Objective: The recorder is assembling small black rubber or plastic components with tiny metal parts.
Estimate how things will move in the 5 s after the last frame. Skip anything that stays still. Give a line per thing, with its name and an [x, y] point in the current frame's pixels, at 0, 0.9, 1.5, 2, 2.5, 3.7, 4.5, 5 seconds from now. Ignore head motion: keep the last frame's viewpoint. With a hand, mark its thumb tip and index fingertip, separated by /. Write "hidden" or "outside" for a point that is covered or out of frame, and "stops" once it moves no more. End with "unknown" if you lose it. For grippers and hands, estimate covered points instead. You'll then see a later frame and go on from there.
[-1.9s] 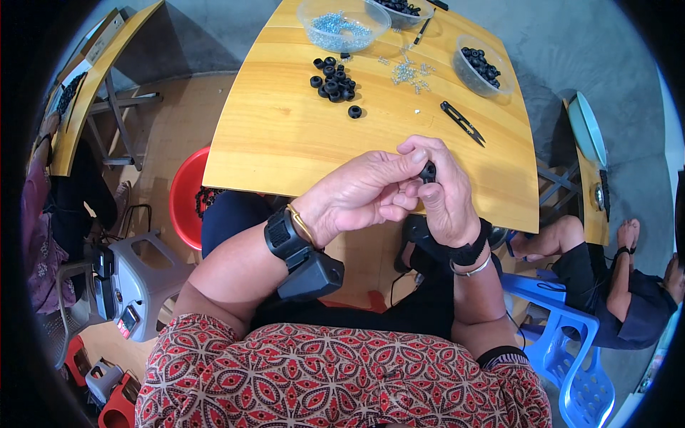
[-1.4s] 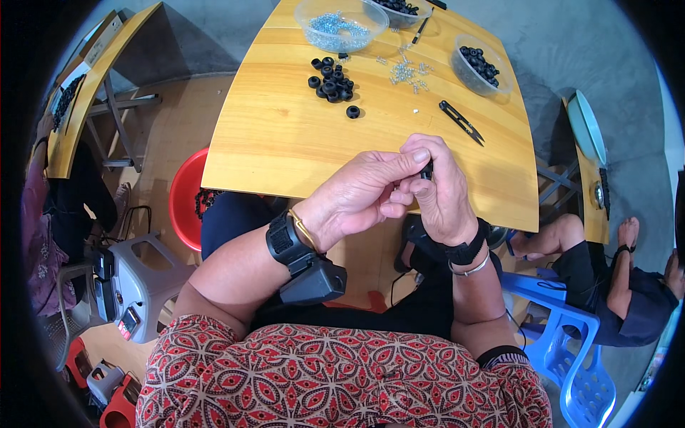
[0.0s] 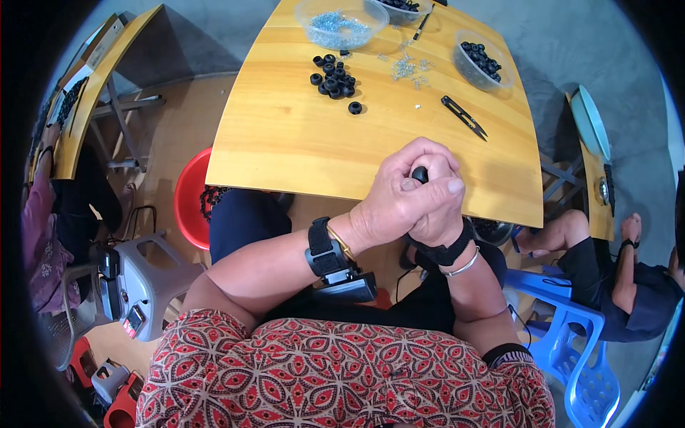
round black plastic shell: [420, 174] [414, 165] [412, 174] [440, 158] [424, 151] [415, 146] stops
left hand: [456, 186]/[452, 165] [450, 179]/[448, 152] [446, 190]/[444, 165] [428, 154]/[436, 139] [413, 139]/[426, 151] [407, 138]/[422, 145] [407, 140]/[421, 142] [411, 145]/[418, 144]
right hand: [392, 179]/[413, 172] [393, 173]/[411, 165] [390, 183]/[406, 176] [419, 165]/[434, 155] [423, 160]/[427, 141] [439, 144]/[438, 142] [432, 146]/[434, 145] [428, 151]/[430, 150]

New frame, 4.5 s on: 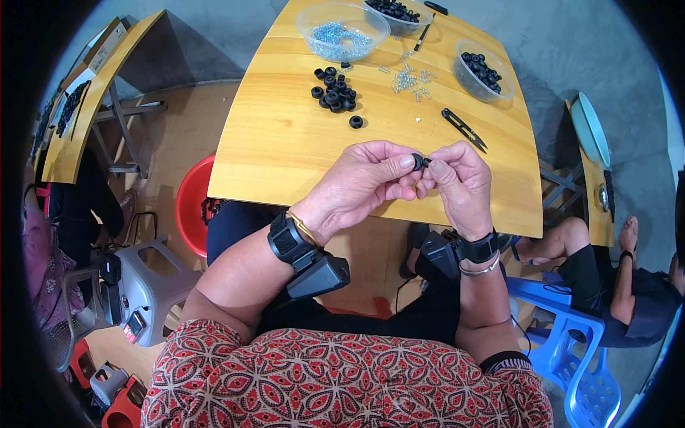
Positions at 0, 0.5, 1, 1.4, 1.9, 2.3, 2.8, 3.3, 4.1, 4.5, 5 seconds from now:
round black plastic shell: [416, 162] [416, 164] [413, 164] [413, 161] [412, 157] [410, 153] [415, 155] [374, 117] [387, 178] [376, 164] [372, 151]
small black plastic plug: [427, 162] [423, 166] [420, 166] [419, 164] [417, 164] [417, 163] [391, 203] hidden hidden hidden hidden
small black plastic plug: hidden hidden hidden hidden hidden hidden hidden hidden hidden [358, 92] [397, 104]
left hand: [407, 155]/[421, 157] [410, 159]/[418, 159] [406, 158]/[416, 158] [404, 158]/[408, 156] [412, 162]/[418, 153] [405, 152]/[414, 153] [406, 153]/[417, 156] [368, 116]/[374, 114] [380, 176]/[396, 170] [372, 163]/[385, 159] [365, 151]/[381, 143]
right hand: [431, 161]/[434, 160] [427, 165]/[430, 164] [422, 168]/[426, 171] [421, 165]/[426, 169] [421, 166]/[424, 164] [427, 166]/[421, 148] [421, 163]/[424, 156] [362, 220]/[365, 202] [388, 98]/[387, 94] [367, 97]/[363, 87] [396, 109]/[398, 105]

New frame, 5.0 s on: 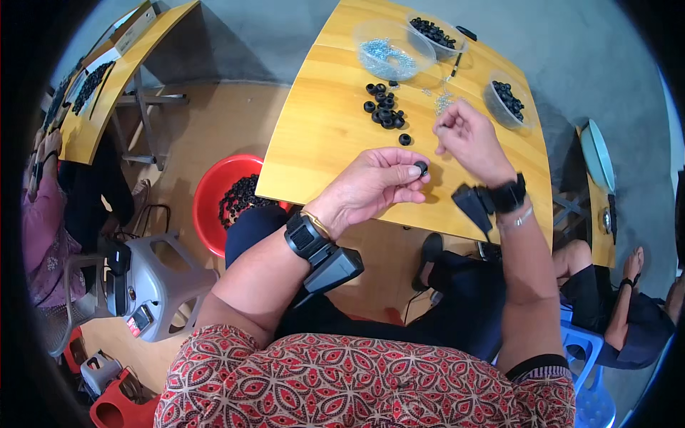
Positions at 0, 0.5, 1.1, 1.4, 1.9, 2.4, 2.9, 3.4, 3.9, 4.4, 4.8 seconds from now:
round black plastic shell: [421, 168] [438, 175] [440, 171] [440, 173] [441, 175] [441, 176] [442, 178] [443, 177] [443, 175] [444, 176] [445, 180]
small black plastic plug: [441, 126] [464, 174] [454, 175] [454, 176] [453, 176] [450, 178] [449, 183] stops
left hand: [415, 167]/[429, 161] [428, 172]/[443, 166] [432, 170]/[443, 168] [432, 171]/[441, 168] [434, 174]/[443, 169] [437, 177]/[443, 172] [436, 174]/[443, 172] [437, 174]/[448, 169] [436, 173]/[445, 169] [439, 173]/[447, 169] [439, 178]/[447, 173]
right hand: [439, 131]/[441, 128] [465, 178]/[457, 165] [456, 182]/[459, 171] [455, 184]/[462, 170] [455, 184]/[462, 173] [453, 185]/[459, 178] [451, 188]/[455, 183] [452, 183]/[453, 175] [458, 181]/[459, 177] [454, 181]/[456, 178] [453, 185]/[457, 183]

